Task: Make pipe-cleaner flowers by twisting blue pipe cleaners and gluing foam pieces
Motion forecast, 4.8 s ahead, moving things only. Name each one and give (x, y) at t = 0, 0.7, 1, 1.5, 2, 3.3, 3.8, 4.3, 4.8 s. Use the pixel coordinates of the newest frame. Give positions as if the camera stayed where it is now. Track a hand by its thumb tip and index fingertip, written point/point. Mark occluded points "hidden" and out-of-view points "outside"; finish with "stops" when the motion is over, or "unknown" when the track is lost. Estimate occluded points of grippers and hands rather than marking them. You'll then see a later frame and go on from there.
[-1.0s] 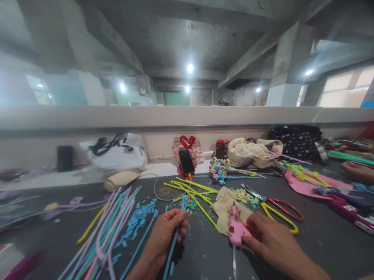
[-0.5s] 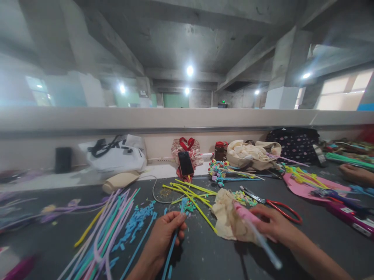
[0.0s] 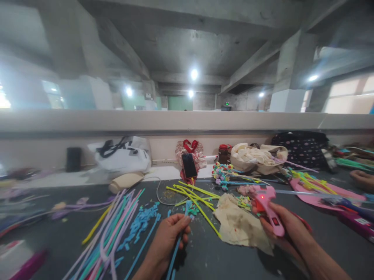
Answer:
pink hot glue gun: (265, 201) (215, 213) (214, 212) (214, 211) (211, 217) (212, 214) (224, 207) (227, 223) hidden
right hand: (266, 202)/(253, 212) (214, 218)/(208, 233) (212, 217)/(207, 231) (213, 217)/(214, 236) (210, 223)/(211, 241) (210, 222)/(211, 237) (224, 217)/(223, 223) (232, 231)/(228, 223) (200, 224)/(199, 227)

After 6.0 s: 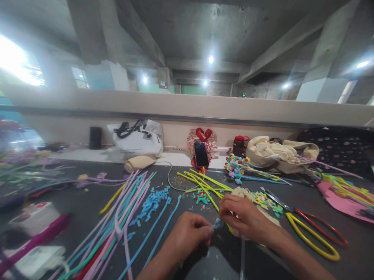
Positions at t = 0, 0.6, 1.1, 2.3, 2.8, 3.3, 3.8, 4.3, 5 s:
blue pipe-cleaner flower stem: (213, 228) (211, 229) (211, 229) (192, 233) (198, 234) (199, 234) (207, 224) (208, 223) (210, 221)
left hand: (212, 230)/(213, 242) (214, 229)/(213, 239) (213, 230)/(211, 242) (208, 213)/(210, 221) (212, 216)/(215, 225) (215, 221)/(210, 224) (212, 221)/(207, 224) (212, 223)/(206, 223) (215, 223)/(207, 223)
right hand: (224, 216)/(224, 221) (224, 222)/(221, 226) (223, 223)/(221, 227) (221, 207)/(214, 200) (217, 214)/(211, 208) (213, 222)/(208, 216) stops

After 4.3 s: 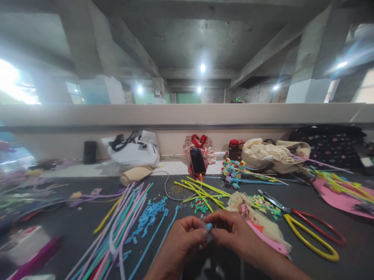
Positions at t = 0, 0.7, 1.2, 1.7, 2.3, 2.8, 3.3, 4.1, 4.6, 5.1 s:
blue pipe-cleaner flower stem: (205, 233) (207, 231) (197, 247) (202, 249) (194, 244) (200, 245) (203, 241) (202, 244) (201, 252) (186, 253)
left hand: (209, 233)/(203, 233) (212, 233)/(205, 234) (206, 219)/(210, 230) (213, 237)/(207, 237) (206, 226)/(202, 234) (209, 236)/(205, 245) (210, 239)/(206, 246) (211, 228)/(209, 242) (214, 237)/(210, 247) (201, 222)/(198, 231)
right hand: (211, 235)/(204, 227) (211, 232)/(204, 229) (213, 225)/(209, 224) (215, 219)/(213, 220) (217, 206)/(210, 210) (215, 233)/(206, 220) (215, 232)/(208, 221) (217, 229)/(210, 223) (215, 235)/(208, 227) (218, 221)/(212, 206)

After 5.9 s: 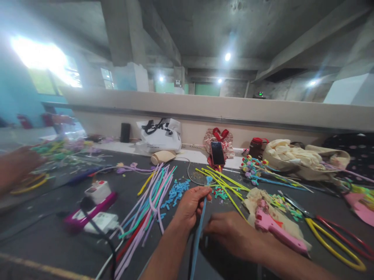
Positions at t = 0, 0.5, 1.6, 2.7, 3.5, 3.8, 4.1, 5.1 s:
blue pipe-cleaner flower stem: (201, 222) (204, 213) (219, 217) (222, 216) (222, 221) (221, 219) (223, 218) (219, 215)
left hand: (210, 189)/(209, 197) (213, 190)/(210, 197) (224, 208)/(223, 213) (226, 210)/(226, 217) (230, 211)/(226, 216) (228, 204)/(224, 212) (230, 204)/(227, 214) (225, 199)/(221, 209)
right hand: (212, 234)/(210, 241) (218, 231)/(214, 233) (238, 202)/(234, 200) (232, 203)/(229, 203) (238, 197)/(234, 191) (236, 198)/(234, 200) (232, 205)/(229, 202) (231, 202)/(238, 216)

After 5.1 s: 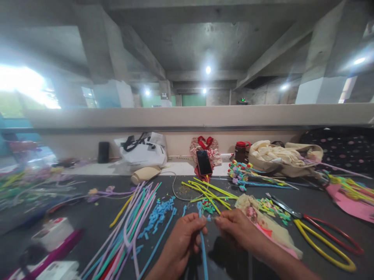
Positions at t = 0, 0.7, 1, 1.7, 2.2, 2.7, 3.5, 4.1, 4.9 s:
blue pipe-cleaner flower stem: (202, 238) (204, 244) (205, 243) (210, 250) (209, 247) (210, 245) (205, 243) stops
left hand: (208, 217)/(205, 230) (209, 219)/(205, 229) (211, 220)/(206, 228) (216, 228)/(210, 231) (216, 224)/(211, 232) (217, 224)/(215, 232) (209, 217)/(207, 231) (212, 222)/(209, 233) (211, 221)/(208, 234)
right hand: (216, 219)/(225, 235) (221, 212)/(232, 229) (217, 224)/(214, 223) (215, 221)/(220, 232) (215, 226)/(217, 231) (217, 223)/(218, 229) (219, 230)/(219, 230) (219, 223)/(223, 232) (221, 227)/(212, 224)

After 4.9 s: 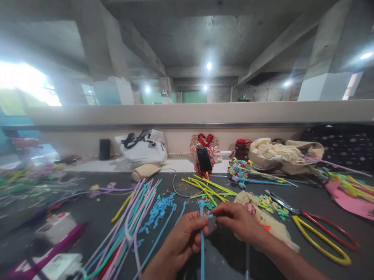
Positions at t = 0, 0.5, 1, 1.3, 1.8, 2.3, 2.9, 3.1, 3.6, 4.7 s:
blue pipe-cleaner flower stem: (202, 236) (204, 240) (202, 238) (202, 238) (206, 238) (206, 245) (203, 238) stops
left hand: (209, 217)/(207, 229) (212, 218)/(208, 229) (209, 214)/(208, 223) (210, 217)/(212, 223) (215, 218)/(212, 230) (213, 226)/(210, 241) (212, 217)/(208, 230) (210, 216)/(210, 226) (214, 219)/(211, 231) (211, 218)/(216, 235)
right hand: (219, 222)/(210, 219) (215, 222)/(212, 217) (219, 233)/(222, 241) (219, 230)/(219, 236) (217, 221)/(217, 229) (211, 227)/(208, 226) (223, 204)/(224, 208) (221, 207)/(224, 221) (214, 222)/(212, 222) (214, 223)/(215, 229)

